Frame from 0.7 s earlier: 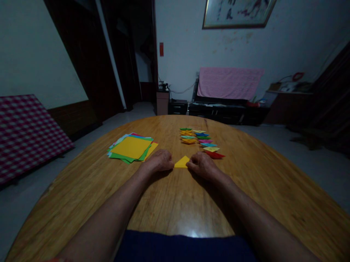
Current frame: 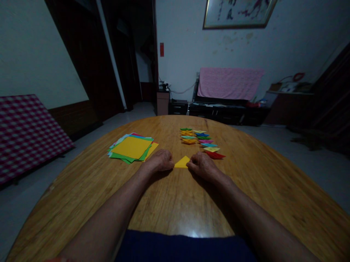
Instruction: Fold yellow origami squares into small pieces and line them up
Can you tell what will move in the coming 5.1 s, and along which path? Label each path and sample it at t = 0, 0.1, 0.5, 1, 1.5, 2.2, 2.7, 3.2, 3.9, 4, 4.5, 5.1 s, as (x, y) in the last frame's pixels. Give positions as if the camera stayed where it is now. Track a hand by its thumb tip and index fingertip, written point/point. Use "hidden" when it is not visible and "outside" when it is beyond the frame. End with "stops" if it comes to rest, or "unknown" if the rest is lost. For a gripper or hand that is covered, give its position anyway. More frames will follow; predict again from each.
folded yellow origami paper: (183, 163) (183, 163) (183, 163) (183, 162) (182, 163) (180, 162) (178, 164) (182, 163) (182, 163) (182, 163) (191, 164) (191, 164)
left hand: (171, 164)/(169, 167) (170, 163)/(169, 167) (170, 164)/(169, 167) (170, 163)/(169, 166) (171, 162)/(169, 166) (171, 162)/(169, 165) (171, 163)/(169, 167) (172, 164)/(175, 166) (171, 166)/(172, 167) (173, 164)/(176, 165) (183, 163)/(186, 166) (184, 166)/(188, 166)
right hand: (189, 163)/(191, 166) (189, 163)/(191, 166) (189, 163)/(191, 167) (190, 163)/(190, 164) (186, 165)/(185, 168) (184, 165)/(185, 168) (181, 164)/(183, 167) (188, 164)/(189, 166) (188, 164)/(189, 166) (188, 165)/(189, 166) (204, 168)/(197, 164) (200, 164)/(198, 166)

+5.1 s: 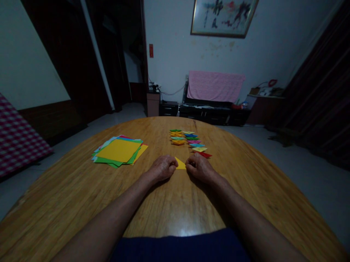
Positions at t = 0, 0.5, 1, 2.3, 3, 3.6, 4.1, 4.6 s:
folded yellow origami paper: (180, 164) (177, 164) (178, 165) (176, 165) (178, 169) (178, 171) (180, 158) (181, 166)
left hand: (174, 167)/(177, 167) (172, 165)/(177, 163) (171, 165)/(176, 162) (173, 166)/(171, 162) (174, 168)/(173, 165) (173, 165)/(175, 165) (173, 152)/(172, 150) (176, 159)/(177, 154)
right hand: (189, 164)/(187, 166) (181, 164)/(181, 166) (187, 164)/(188, 165) (181, 168)/(183, 166) (180, 172)/(181, 167) (181, 171)/(183, 169) (184, 158)/(187, 160) (180, 157)/(174, 163)

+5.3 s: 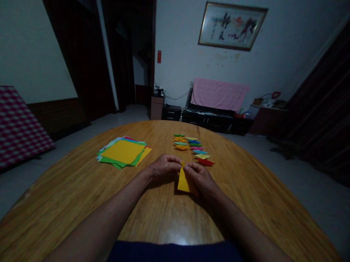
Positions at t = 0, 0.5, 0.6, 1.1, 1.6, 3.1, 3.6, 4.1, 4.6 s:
left hand: (183, 168)/(182, 164) (181, 168)/(180, 171) (181, 169)/(180, 171) (182, 170)/(180, 171) (182, 172)/(181, 170) (184, 166)/(183, 164) (184, 166)/(187, 167) (185, 166)/(186, 168) (185, 168)/(184, 171)

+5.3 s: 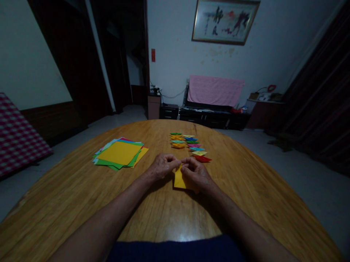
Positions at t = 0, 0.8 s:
folded yellow origami paper: (180, 179) (183, 160)

